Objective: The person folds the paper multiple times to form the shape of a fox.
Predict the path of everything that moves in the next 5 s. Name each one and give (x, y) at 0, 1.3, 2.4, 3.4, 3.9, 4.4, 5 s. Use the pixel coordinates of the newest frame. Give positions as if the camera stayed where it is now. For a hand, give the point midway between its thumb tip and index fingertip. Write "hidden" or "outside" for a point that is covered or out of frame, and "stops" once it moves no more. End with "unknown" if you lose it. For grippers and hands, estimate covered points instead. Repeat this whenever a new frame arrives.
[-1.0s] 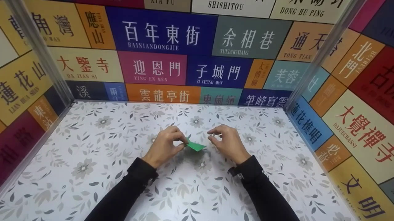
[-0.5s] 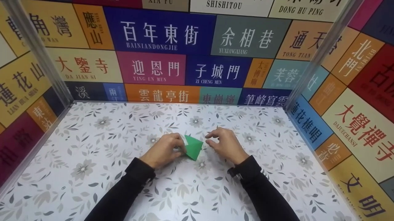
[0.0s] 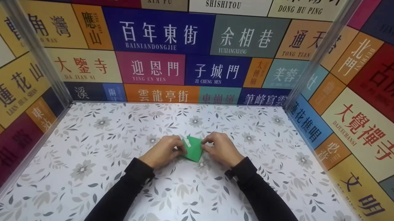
left hand: (189, 152) (192, 159) (191, 157) (180, 149) (182, 150) (191, 156) (191, 157)
right hand: (206, 142) (201, 156) (200, 158) (200, 158) (200, 159) (199, 159) (207, 151)

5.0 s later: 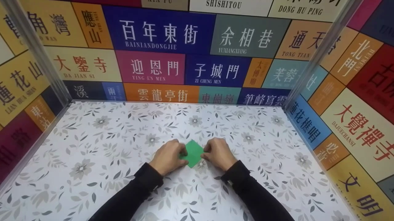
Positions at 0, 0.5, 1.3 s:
right hand: (207, 151) (211, 148) (212, 142)

